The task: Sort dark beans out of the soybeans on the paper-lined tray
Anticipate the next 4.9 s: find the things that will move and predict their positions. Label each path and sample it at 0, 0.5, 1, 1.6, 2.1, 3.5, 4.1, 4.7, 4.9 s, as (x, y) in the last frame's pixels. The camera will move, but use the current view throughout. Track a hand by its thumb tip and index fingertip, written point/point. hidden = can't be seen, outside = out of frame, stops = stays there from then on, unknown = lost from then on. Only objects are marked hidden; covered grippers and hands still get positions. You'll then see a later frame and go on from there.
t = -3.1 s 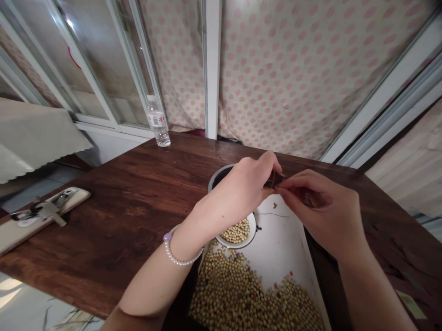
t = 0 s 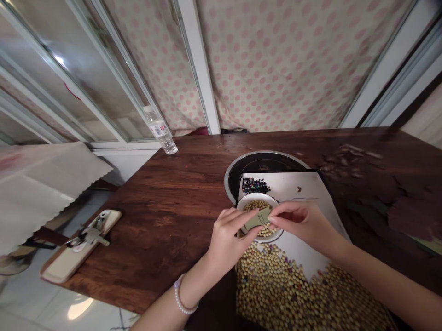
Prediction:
small brown and green card: (258, 220) (258, 219) (260, 222) (260, 222) (260, 222) (262, 218) (262, 218) (265, 221) (261, 241)
left hand: (262, 227)/(263, 213) (261, 227)/(263, 213) (262, 230)/(265, 215) (263, 231)/(266, 215) (263, 230)/(266, 215) (263, 231)/(269, 212) (272, 238)/(264, 230) (247, 215)/(251, 256) (252, 221)/(254, 260)
right hand: (271, 221)/(269, 223) (270, 220)/(269, 222) (271, 221)/(269, 223) (270, 222)/(269, 222) (270, 221)/(269, 222) (273, 217)/(274, 216) (275, 216)/(274, 214) (287, 237)/(280, 232) unknown

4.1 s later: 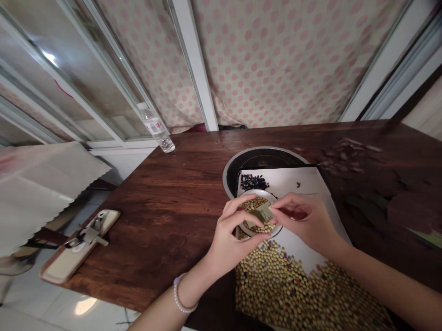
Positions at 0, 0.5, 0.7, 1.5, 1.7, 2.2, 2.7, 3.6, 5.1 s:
small brown and green card: (260, 215) (262, 219) (259, 239) (254, 218) (255, 218) (249, 206) (248, 205) (257, 224) (258, 223)
left hand: (270, 235)/(262, 228) (244, 213)/(249, 254) (249, 219)/(251, 259) (253, 221)/(254, 239) (254, 224)/(255, 240) (245, 212)/(248, 228) (246, 210)/(248, 226) (256, 230)/(256, 246) (257, 229)/(256, 244)
right hand: (273, 213)/(272, 211) (285, 235)/(278, 229) unknown

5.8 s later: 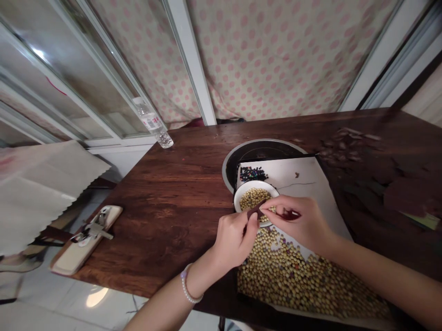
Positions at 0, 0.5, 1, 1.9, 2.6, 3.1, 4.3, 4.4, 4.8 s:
small brown and green card: (256, 211) (256, 210) (255, 204) (247, 195) (247, 195) (256, 207) stops
left hand: (255, 216)/(255, 231) (255, 218)/(256, 231) (249, 210)/(253, 226) (244, 198)/(249, 215) (245, 201)/(249, 216) (254, 215)/(258, 230) stops
right hand: (267, 211)/(263, 211) (267, 213)/(263, 214) (273, 203)/(270, 204) (280, 238)/(291, 249) (277, 239)/(276, 244) (273, 209)/(266, 211) (271, 215)/(266, 218) stops

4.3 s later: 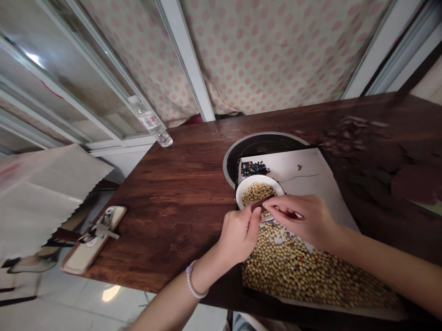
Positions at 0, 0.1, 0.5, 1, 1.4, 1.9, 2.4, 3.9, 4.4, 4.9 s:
left hand: (259, 211)/(262, 224) (259, 212)/(262, 224) (258, 210)/(263, 223) (258, 211)/(262, 223) (258, 210)/(262, 223) (258, 211)/(263, 222) (259, 211)/(264, 220) (259, 212)/(263, 216) (259, 214)/(261, 217) (259, 213)/(264, 215)

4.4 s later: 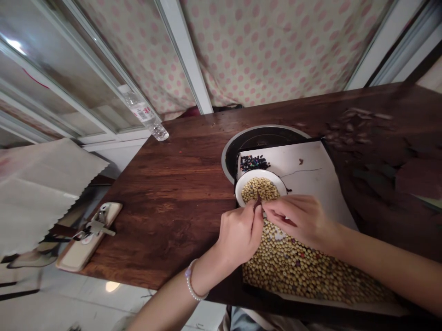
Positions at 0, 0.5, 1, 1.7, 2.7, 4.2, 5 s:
small brown and green card: (258, 203) (260, 200) (261, 198) (259, 201) (256, 209) (236, 186) (256, 200)
left hand: (259, 211)/(261, 214) (260, 210)/(264, 211) (258, 209)/(263, 217) (266, 207)/(263, 193) (265, 209)/(266, 195) (243, 189)/(238, 179) (262, 205)/(264, 193)
right hand: (273, 208)/(269, 213) (271, 206)/(268, 206) (273, 195)/(271, 196) (272, 197)/(270, 198) (270, 202)/(266, 206) (273, 238)/(268, 239) (277, 203)/(273, 205)

